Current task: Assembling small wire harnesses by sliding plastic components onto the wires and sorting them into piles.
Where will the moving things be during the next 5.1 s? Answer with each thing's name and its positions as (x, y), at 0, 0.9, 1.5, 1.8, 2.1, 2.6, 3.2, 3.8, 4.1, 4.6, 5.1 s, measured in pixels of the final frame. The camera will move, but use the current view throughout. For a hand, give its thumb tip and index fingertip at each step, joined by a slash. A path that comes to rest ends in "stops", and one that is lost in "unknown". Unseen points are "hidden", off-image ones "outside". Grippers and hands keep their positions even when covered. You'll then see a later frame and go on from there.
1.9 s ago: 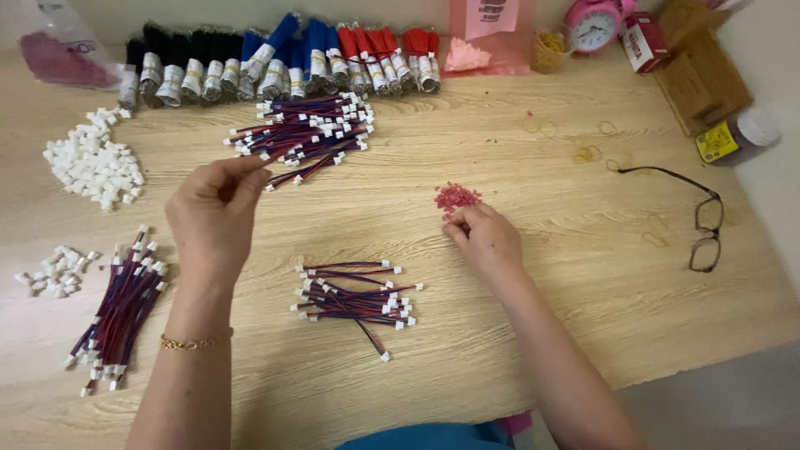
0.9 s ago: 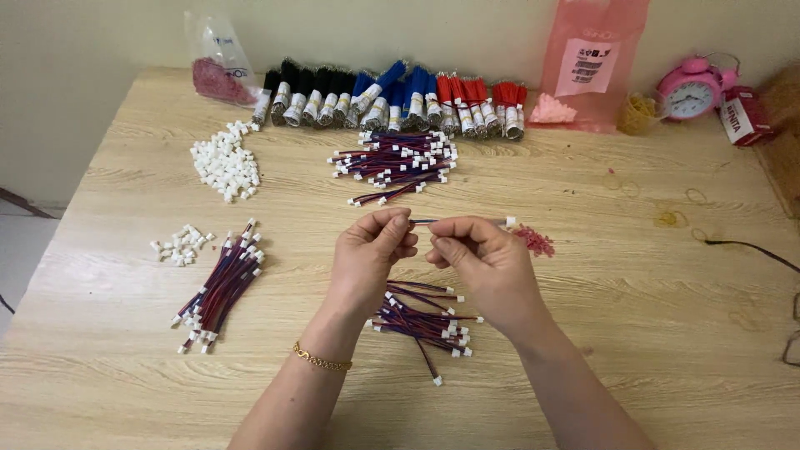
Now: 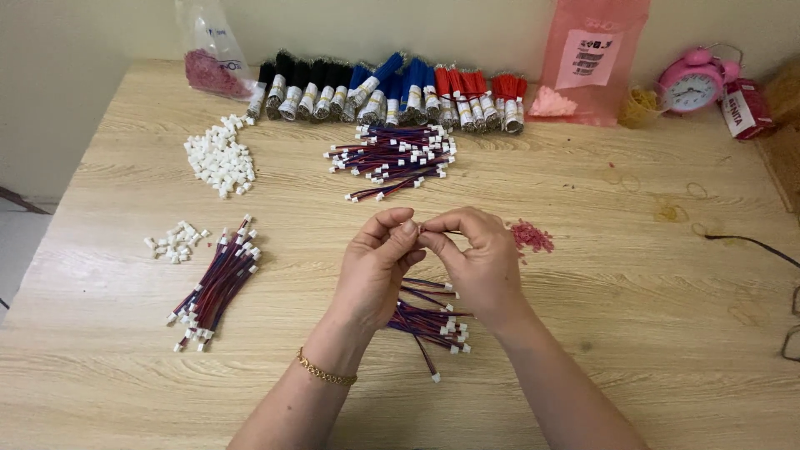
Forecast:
red and blue wire with white connectors: (422, 229) (421, 241) (425, 280) (425, 280) (425, 280) (425, 280) hidden hidden hidden hidden hidden
red and blue wire with white connectors: hidden hidden (390, 191) (405, 186) (425, 189) (434, 210) (426, 227) (423, 242) (425, 248) (417, 249) (413, 255)
left hand: (408, 226)/(408, 216) (416, 240)/(415, 224) (376, 199)/(367, 184) (388, 197)/(386, 190) (397, 210)/(395, 197) (398, 219)/(398, 210) (403, 228)/(403, 219) (418, 243)/(408, 220) (420, 247)/(413, 223) (410, 246)/(404, 217) (409, 254)/(404, 227)
right hand: (420, 233)/(426, 228) (420, 248)/(418, 238) (485, 260)/(478, 250) (544, 278)/(540, 266) (527, 267)/(530, 263) (536, 261)/(541, 255) (437, 239)/(431, 232) (421, 244)/(422, 240) (422, 251)/(426, 247) (416, 253)/(412, 247) (411, 258)/(404, 250)

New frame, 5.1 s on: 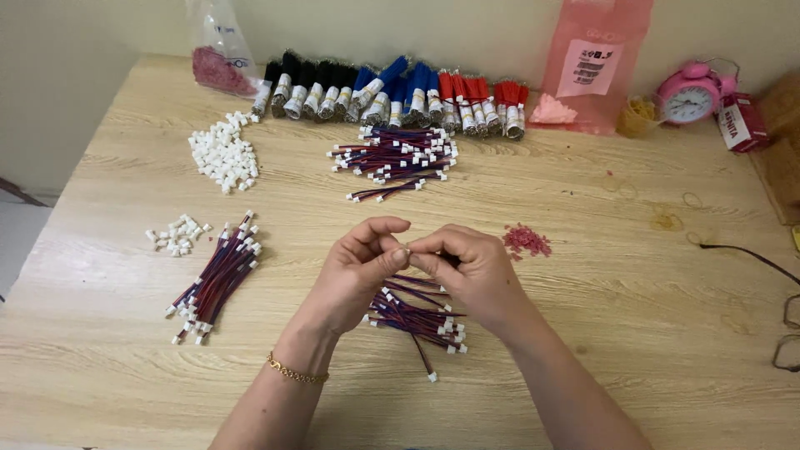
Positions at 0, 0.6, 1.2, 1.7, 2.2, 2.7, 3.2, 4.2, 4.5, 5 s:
red and blue wire with white connectors: (414, 252) (410, 258) (428, 276) (428, 276) hidden hidden hidden hidden hidden hidden
red and blue wire with white connectors: hidden (387, 192) (384, 187) (431, 184) (448, 222) (420, 229) (422, 245) (419, 252) (419, 259) (405, 271)
left hand: (410, 251)/(405, 225) (368, 225)/(374, 202) (351, 199)/(351, 189) (388, 211)/(385, 204) (403, 229)/(403, 220) (404, 232)/(406, 221) (416, 245)/(411, 222) (412, 252)/(408, 226) (418, 258)/(417, 237) (403, 270)/(404, 248)
right hand: (412, 254)/(405, 247) (406, 255)/(395, 248) (524, 269)/(521, 258) (509, 259)/(514, 258) (480, 246)/(473, 241) (428, 237)/(425, 227) (421, 244)/(416, 240) (420, 255)/(420, 249) (417, 261)/(417, 255) (404, 276)/(399, 268)

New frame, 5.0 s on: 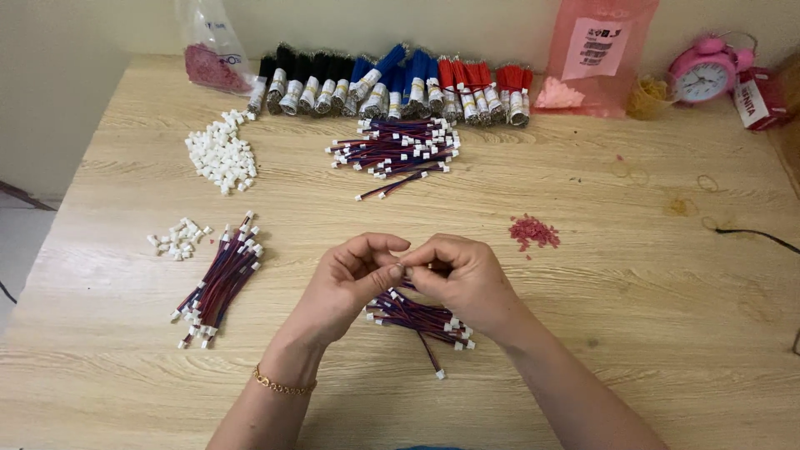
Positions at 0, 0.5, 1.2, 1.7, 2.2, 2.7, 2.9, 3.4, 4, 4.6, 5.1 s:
red and blue wire with white connectors: (408, 269) (402, 254) (428, 271) (428, 271) (428, 271) hidden hidden hidden hidden hidden hidden
red and blue wire with white connectors: (389, 186) (389, 186) (389, 186) (421, 181) (422, 200) (397, 212) (428, 224) (433, 251) (423, 258) (426, 270) (416, 288)
red and blue wire with white connectors: hidden hidden hidden hidden (425, 188) (411, 199) stops
left hand: (405, 269)/(406, 246) (390, 245)/(395, 225) (356, 210)/(351, 194) (392, 191)/(388, 187) (387, 204)/(388, 196) (377, 215)/(381, 205) (404, 227)/(403, 215) (431, 251)/(422, 225) (419, 256)/(412, 227) (426, 272)/(424, 243) (413, 292)/(421, 262)
right hand: (406, 275)/(400, 268) (405, 251)/(402, 238) (488, 263)/(484, 252) (538, 273)/(542, 264) (532, 260)/(539, 260) (494, 252)/(492, 231) (452, 246)/(443, 237) (433, 251)/(429, 247) (428, 253)/(423, 254) (433, 269)/(425, 270) (419, 290)/(413, 289)

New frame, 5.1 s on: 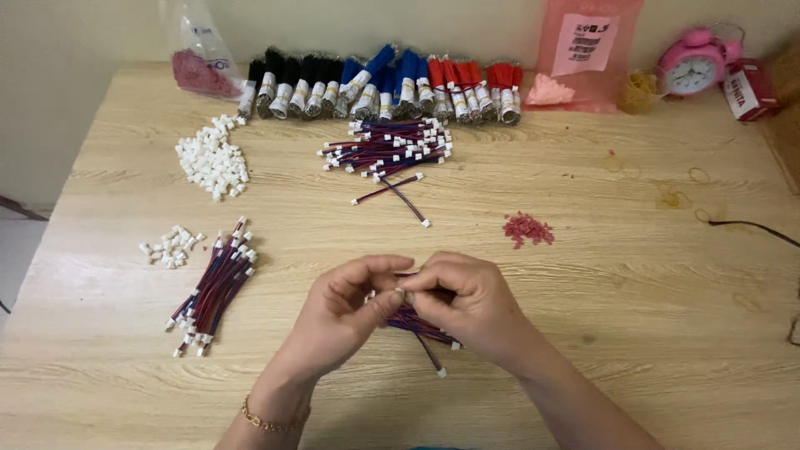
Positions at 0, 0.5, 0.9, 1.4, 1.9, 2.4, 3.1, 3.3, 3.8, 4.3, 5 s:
red and blue wire with white connectors: (408, 291) (421, 273) (421, 273) (421, 273) (421, 273) (421, 273) hidden hidden hidden hidden hidden
red and blue wire with white connectors: (402, 199) (402, 199) (429, 179) (433, 218) (433, 218) (433, 218) (425, 221) (423, 216) (446, 198) (434, 235) (429, 254)
red and blue wire with white connectors: (386, 189) (398, 187) (421, 173) (411, 200) (411, 200) (394, 199) (403, 201) stops
left hand: (403, 296)/(410, 266) (394, 196)/(397, 190) (416, 182)/(415, 179) (397, 216)/(403, 206) (406, 237)/(402, 219) (375, 210)/(378, 205) (389, 229)/(390, 215) (391, 227)/(389, 223) (401, 226)/(400, 216) (412, 239)/(408, 221) (422, 257)/(417, 230)
right hand: (409, 295)/(402, 294) (502, 266)/(493, 253) (531, 265)/(528, 251) (546, 271)/(546, 263) (520, 263)/(527, 260) (528, 261)/(527, 252) (516, 262)/(520, 256) (517, 259)/(512, 249) (463, 258)/(458, 250) (449, 246)/(440, 238) (432, 262)/(427, 257)

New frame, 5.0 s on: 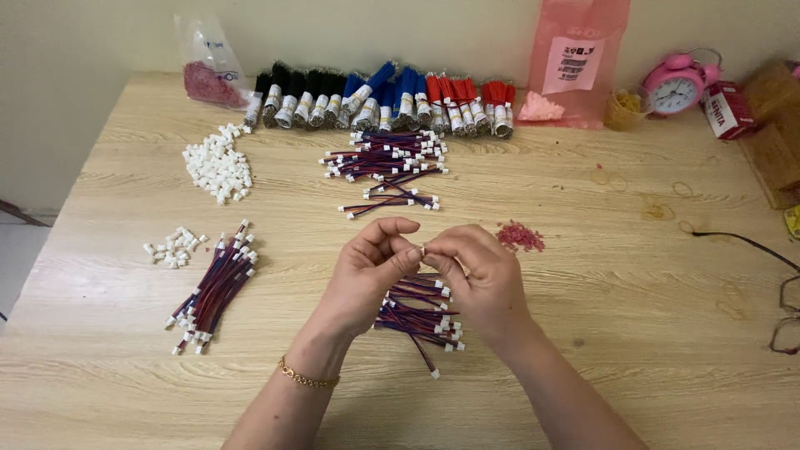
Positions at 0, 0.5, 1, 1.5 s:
left hand: (419, 252)/(415, 227) (417, 249)/(412, 221) (425, 264)/(421, 232) (403, 258)/(399, 221)
right hand: (429, 254)/(424, 249) (426, 246)/(418, 245) (435, 269)/(430, 263) (421, 267)/(414, 259)

